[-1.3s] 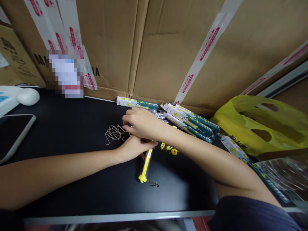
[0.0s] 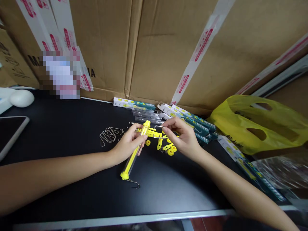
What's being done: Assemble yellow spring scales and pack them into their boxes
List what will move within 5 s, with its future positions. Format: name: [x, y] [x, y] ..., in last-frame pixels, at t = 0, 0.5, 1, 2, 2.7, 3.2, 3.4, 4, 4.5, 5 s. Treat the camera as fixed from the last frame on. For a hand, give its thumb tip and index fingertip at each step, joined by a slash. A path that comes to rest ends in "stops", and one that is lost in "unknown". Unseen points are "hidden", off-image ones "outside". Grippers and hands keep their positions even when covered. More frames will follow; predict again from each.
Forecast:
yellow spring scale: [136, 151] [136, 151] [134, 154] [134, 154] [135, 154] [135, 155] [134, 155] [134, 155] [134, 156] [135, 158]
metal wire hanging loop: [160, 127] [156, 130] [156, 143] [154, 140] [160, 133] [155, 139] stops
left hand: [149, 136]/[146, 131] [147, 131]/[147, 134] [150, 135]/[152, 139] [150, 137]/[152, 142] [151, 138]/[149, 139] [151, 139]/[151, 141] [151, 139]/[151, 140] [151, 138]/[149, 139] [151, 139]/[148, 141] [154, 143]/[149, 147]
right hand: [163, 129]/[164, 130] [161, 133]/[157, 133] [159, 138]/[156, 140] [159, 139]/[159, 139] [160, 134]/[160, 135] [158, 138]/[159, 138] [159, 138]/[160, 138] [162, 137]/[162, 138] [163, 137]/[160, 139] [163, 139]/[163, 144]

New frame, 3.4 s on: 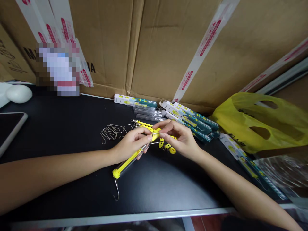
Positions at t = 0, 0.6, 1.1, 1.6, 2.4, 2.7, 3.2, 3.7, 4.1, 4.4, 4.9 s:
metal wire hanging loop: [158, 137] [160, 137] [160, 136] [159, 136] [163, 129] [163, 131] [165, 135] [165, 134] [161, 128] stops
left hand: [154, 137]/[153, 138] [153, 136]/[151, 137] [154, 137]/[150, 139] [156, 141]/[151, 145] [154, 131]/[151, 137] [154, 131]/[151, 140] [156, 134]/[153, 141] [153, 131]/[151, 143] stops
right hand: [162, 135]/[163, 136] [164, 135]/[165, 136] [166, 135]/[163, 137] [166, 137]/[165, 142] [154, 136]/[157, 142] [153, 138]/[159, 144] [154, 141]/[158, 149] [154, 142]/[159, 147] [154, 140]/[159, 144] [157, 136]/[158, 141] [158, 133]/[158, 139]

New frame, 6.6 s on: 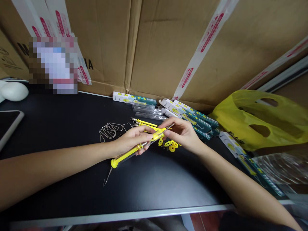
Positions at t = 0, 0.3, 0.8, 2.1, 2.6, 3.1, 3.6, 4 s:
yellow spring scale: [138, 148] [138, 145] [141, 141] [166, 124] [168, 121] stops
metal wire hanging loop: [168, 127] [167, 125] [162, 118] hidden hidden hidden hidden hidden
left hand: [155, 135]/[155, 134] [152, 132]/[152, 131] [152, 133]/[150, 129] [157, 140]/[161, 136] [156, 141]/[161, 135] [155, 141]/[158, 128] [154, 141]/[155, 126] [151, 145]/[157, 122]
right hand: [163, 133]/[161, 130] [163, 132]/[158, 125] [158, 131]/[149, 123] [180, 107]/[171, 106] [183, 105]/[176, 105] [185, 105]/[177, 106] [182, 107]/[178, 107] [186, 104]/[178, 102]

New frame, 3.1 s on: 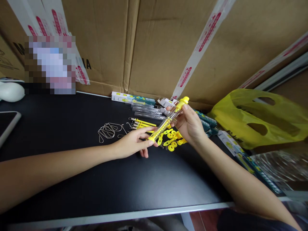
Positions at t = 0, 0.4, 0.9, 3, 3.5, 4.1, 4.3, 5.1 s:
yellow spring scale: [168, 120] [167, 120] [167, 119] [167, 124] [168, 123] [153, 132] [147, 133] [141, 134]
right hand: [183, 105]/[176, 105] [181, 106]/[177, 107] [184, 103]/[177, 102] [179, 105]/[173, 106] [179, 105]/[173, 106] [165, 116]/[159, 114] [161, 118]/[154, 114] [178, 112]/[182, 107]

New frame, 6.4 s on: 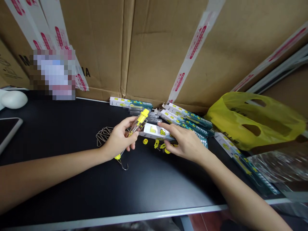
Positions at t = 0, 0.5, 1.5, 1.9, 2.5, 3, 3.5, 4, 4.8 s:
yellow spring scale: [132, 133] [130, 133] [140, 142] [140, 143] [141, 143] [137, 148] [140, 148] [142, 152] [152, 134]
white and teal product box: [174, 135] [174, 137] [179, 152] [180, 154] [186, 149] [192, 145] [189, 146] [184, 151] [193, 145]
left hand: [140, 132]/[140, 119] [142, 133]/[138, 119] [149, 147]/[149, 131] [149, 151]/[153, 134] [148, 147]/[151, 133] [146, 150]/[151, 139] [144, 152]/[147, 145] [146, 156]/[144, 150] [141, 128]/[136, 133]
right hand: [167, 140]/[159, 124] [164, 141]/[158, 125] [152, 155]/[153, 133] [150, 156]/[154, 142] [158, 145]/[162, 138] [161, 145]/[163, 135] [159, 153]/[158, 143] [154, 159]/[151, 144] [162, 145]/[163, 137]

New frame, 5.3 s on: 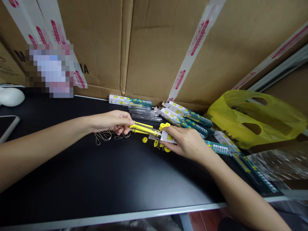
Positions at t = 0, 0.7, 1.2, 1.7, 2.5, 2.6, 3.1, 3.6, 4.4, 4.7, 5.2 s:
yellow spring scale: [152, 132] [148, 146] [149, 146] [149, 153] hidden hidden hidden hidden hidden hidden hidden
white and teal product box: [193, 144] [180, 154] [180, 154] [179, 156] [182, 152] [182, 151] [180, 155] [180, 153] [179, 155] [164, 144] [158, 141]
left hand: [137, 123]/[131, 127] [150, 150]/[144, 147] [148, 146]/[144, 146] [146, 154]/[142, 157] [147, 143]/[145, 144] [146, 145]/[145, 145] [144, 152]/[142, 151] [145, 142]/[144, 145] [149, 148]/[151, 148] [139, 130]/[141, 132] [133, 119]/[133, 115]
right hand: [162, 141]/[164, 133] [149, 157]/[150, 144] [150, 156]/[150, 142] [149, 162]/[147, 146] [152, 150]/[160, 137] [152, 149]/[161, 137] [150, 154]/[157, 144] [151, 154]/[156, 143] [148, 150]/[153, 142] [155, 150]/[155, 135] [156, 145]/[154, 134]

